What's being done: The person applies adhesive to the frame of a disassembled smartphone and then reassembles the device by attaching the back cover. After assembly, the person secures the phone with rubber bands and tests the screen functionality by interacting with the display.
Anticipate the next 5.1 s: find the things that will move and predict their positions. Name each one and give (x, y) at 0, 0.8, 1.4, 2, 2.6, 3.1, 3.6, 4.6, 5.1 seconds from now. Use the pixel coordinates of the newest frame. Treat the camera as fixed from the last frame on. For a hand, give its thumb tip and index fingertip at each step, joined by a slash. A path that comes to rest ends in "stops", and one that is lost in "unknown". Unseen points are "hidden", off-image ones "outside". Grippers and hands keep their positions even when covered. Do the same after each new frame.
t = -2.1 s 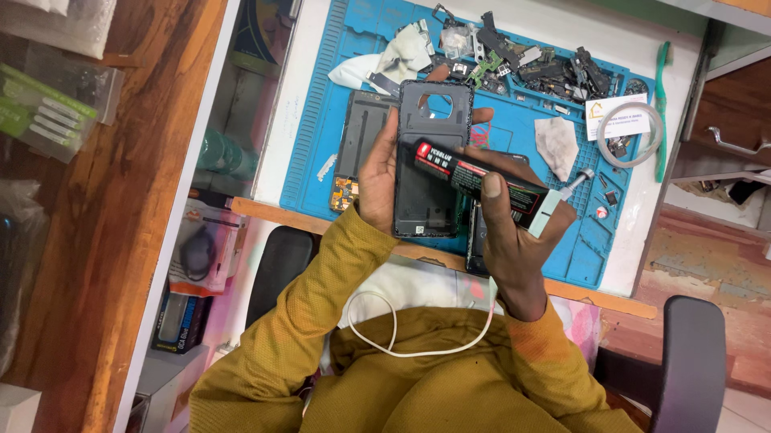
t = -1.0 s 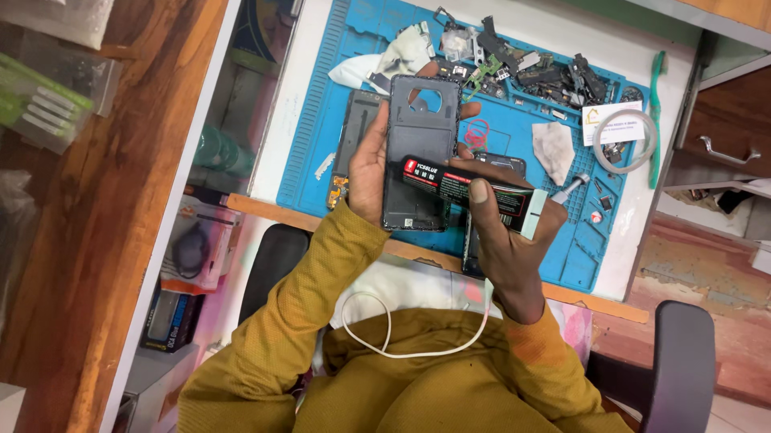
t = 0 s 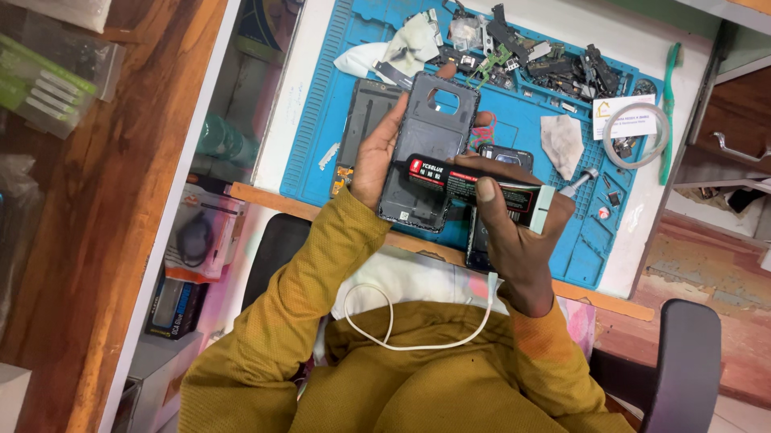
phone back cover: (429, 148) (431, 152) (429, 155) (429, 155) (429, 154) (429, 154) (428, 153) (430, 128) (359, 70)
black and red glue tube: (476, 188) (476, 195) (465, 205) (463, 212) (462, 217) (462, 215) (470, 212) (496, 110) (411, 111)
left hand: (400, 92)/(452, 66) (408, 91)/(459, 75) (403, 91)/(456, 73) (404, 94)/(455, 77) (404, 94)/(457, 77) (404, 95)/(456, 78) (404, 94)/(456, 78) (490, 170)/(477, 95) (461, 125)/(437, 99)
right hand: (479, 174)/(467, 159) (475, 183)/(467, 165) (467, 193)/(458, 174) (462, 203)/(454, 185) (459, 207)/(451, 189) (460, 210)/(451, 192) (471, 200)/(458, 187) (510, 147)/(480, 131) (441, 156)/(453, 146)

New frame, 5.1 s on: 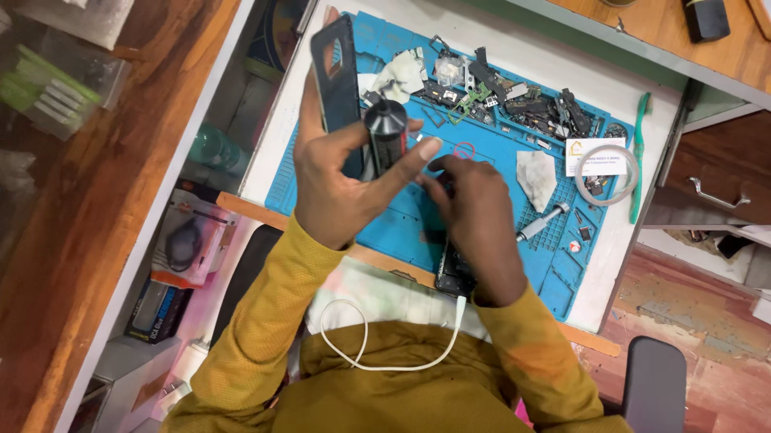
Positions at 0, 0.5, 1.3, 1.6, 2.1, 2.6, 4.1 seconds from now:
phone back cover: (341, 99) (364, 83) (403, 102) (405, 106) (405, 106) (391, 105) (365, 157)
black and red glue tube: (387, 138) (419, 156) (427, 170) (427, 171) (426, 172) (416, 171) (417, 119)
small black glue cap: hidden hidden (524, 131) (521, 132) (516, 133) (487, 134) hidden
left hand: (432, 153)/(412, 128) (445, 174)/(429, 123) (464, 181)/(409, 167) (463, 186)/(407, 172) (462, 186)/(407, 171) (441, 177)/(397, 167) (353, 136)/(295, 52)
right hand: (422, 180)/(434, 172) (444, 171)/(446, 159) (531, 134)/(535, 112) (528, 136)/(534, 110) (521, 138)/(526, 116) (494, 132)/(496, 105) (426, 144)/(443, 152)

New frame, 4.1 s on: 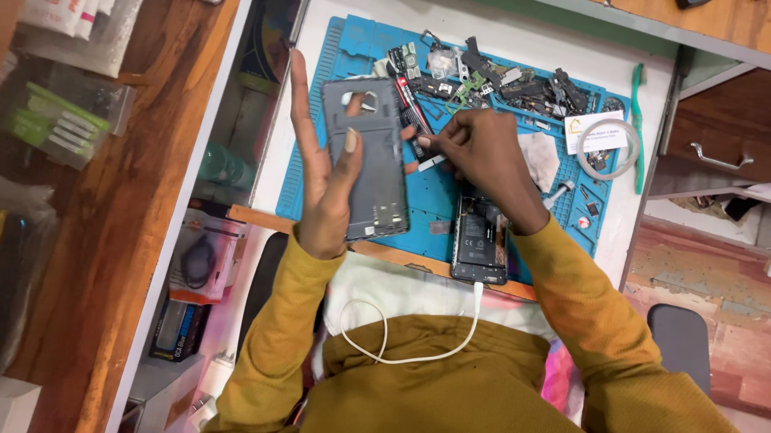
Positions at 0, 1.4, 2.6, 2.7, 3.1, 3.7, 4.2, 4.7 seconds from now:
phone back cover: (367, 159) (606, 192) (477, 169) (475, 169) (474, 169) (470, 172) (481, 195) (482, 208)
smartphone: (481, 231) (502, 219) (468, 174) (467, 173) (468, 173) (467, 176) (481, 196) (480, 210)
white charging cable: (425, 358) (425, 358) (408, 340) stops
left hand: (355, 140)/(292, 65) (504, 213)/(485, 207) (428, 167)/(445, 119) (429, 166)/(447, 117) (435, 167)/(448, 113) (447, 161)/(456, 115) (456, 174)/(470, 142) (470, 162)/(470, 163)
right hand: (426, 140)/(442, 147) (638, 221)/(596, 174) (451, 206)/(506, 148) (449, 206)/(504, 149) (447, 206)/(501, 149) (443, 218)/(495, 153) (529, 142)/(519, 125) (515, 161)/(507, 151)

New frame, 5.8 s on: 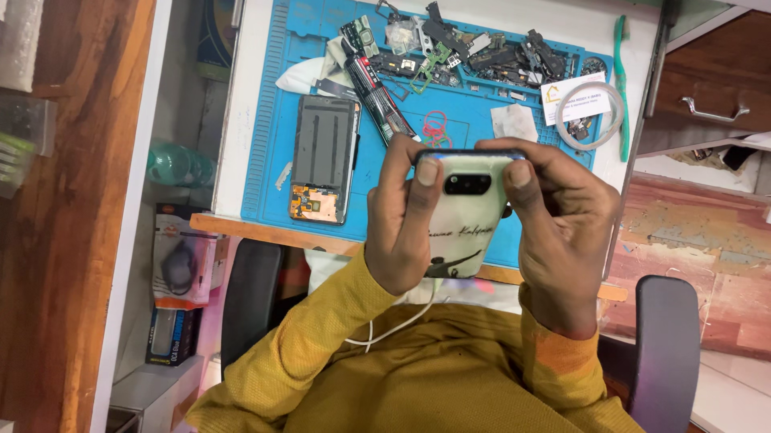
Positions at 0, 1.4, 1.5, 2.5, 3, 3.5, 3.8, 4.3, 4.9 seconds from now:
phone back cover: (464, 214) (434, 191) (434, 186) (497, 141) (489, 138) hidden hidden hidden hidden
smartphone: (464, 214) (434, 191) (434, 186) (491, 143) (482, 141) (479, 146) (469, 162) (479, 171) (455, 168)
white charging cable: (398, 327) (415, 345) (417, 346) (442, 331) (441, 332) (400, 330) (403, 331) (408, 332) (399, 339)
left hand: (429, 162)/(436, 171) (369, 121)/(427, 118) (369, 120)/(427, 115) (495, 210)/(494, 187) (497, 233)/(493, 194) (485, 227)/(467, 197) (490, 236)/(470, 201) (464, 204)/(439, 196) (378, 138)/(417, 132)
right hand: (510, 162)/(491, 145) (454, 216)/(463, 140) (459, 218)/(473, 138) (521, 196)/(496, 178) (511, 197)/(482, 182) (497, 177)/(498, 116) (499, 170)/(479, 138) (541, 165)/(476, 141) (461, 238)/(463, 129)

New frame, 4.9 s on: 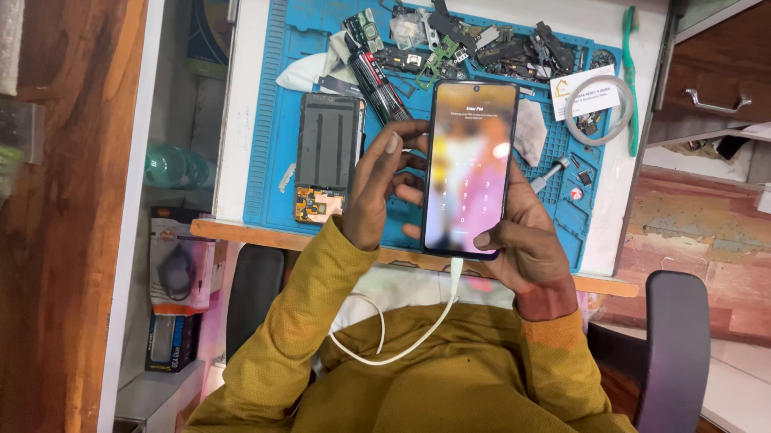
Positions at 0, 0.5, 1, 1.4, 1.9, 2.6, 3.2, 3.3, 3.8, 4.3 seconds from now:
smartphone: (470, 168) (470, 165) (470, 164) (472, 163) (471, 164) (483, 155) (540, 118) (544, 119) (616, 111) (550, 122)
white charging cable: (416, 344) (415, 337) (415, 335) (416, 335) (413, 333) (416, 334) (416, 302) (419, 301) (412, 306) (403, 305)
left hand: (391, 139)/(428, 131) (402, 148)/(436, 133) (408, 150)/(431, 116) (410, 153)/(429, 115) (415, 158)/(430, 116) (421, 152)/(434, 115) (478, 221)/(479, 215) (478, 220)/(481, 213) (483, 242)/(486, 233) (477, 219)/(487, 197)
right hand: (477, 241)/(477, 128) (488, 237)/(484, 134) (493, 244)/(480, 128) (503, 241)/(479, 125) (498, 223)/(477, 131) (539, 143)/(477, 117) (599, 132)/(546, 84) (602, 135)/(552, 84) (681, 130)/(638, 71) (615, 138)/(565, 84)

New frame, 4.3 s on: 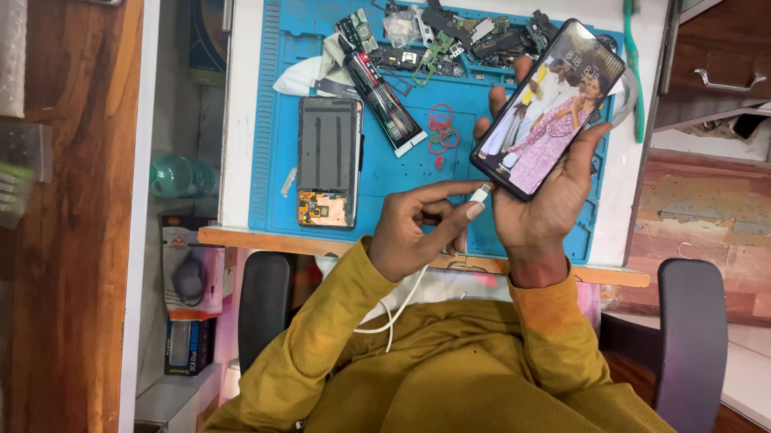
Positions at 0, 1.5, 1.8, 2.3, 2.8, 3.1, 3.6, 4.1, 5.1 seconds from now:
smartphone: (548, 109) (538, 113) (517, 121) (459, 141) (399, 162) (354, 145) (347, 144) (352, 147) (377, 161)
white charging cable: (406, 302) (396, 315) (420, 301) (417, 314) (412, 324) (403, 325) (395, 321) (393, 322) (400, 330)
red rubber band: hidden hidden hidden hidden hidden (452, 135) (449, 133) (464, 121) (501, 127)
green rubber band: hidden hidden hidden hidden hidden hidden (445, 133) (465, 130) (502, 137)
left hand: (478, 212)/(487, 189) (467, 207)/(472, 198) (449, 194)/(456, 201) (372, 145)/(408, 123) (362, 149)/(377, 113) (294, 136)/(346, 86) (316, 142)/(294, 83) (336, 143)/(291, 82) (379, 156)/(320, 86)
right hand: (616, 122)/(562, 69) (596, 137)/(545, 80) (599, 138)/(528, 81) (548, 138)/(471, 104) (469, 152)/(430, 114) (503, 86)/(493, 57) (457, 133)/(452, 107) (470, 120)/(462, 99) (506, 124)/(496, 108)

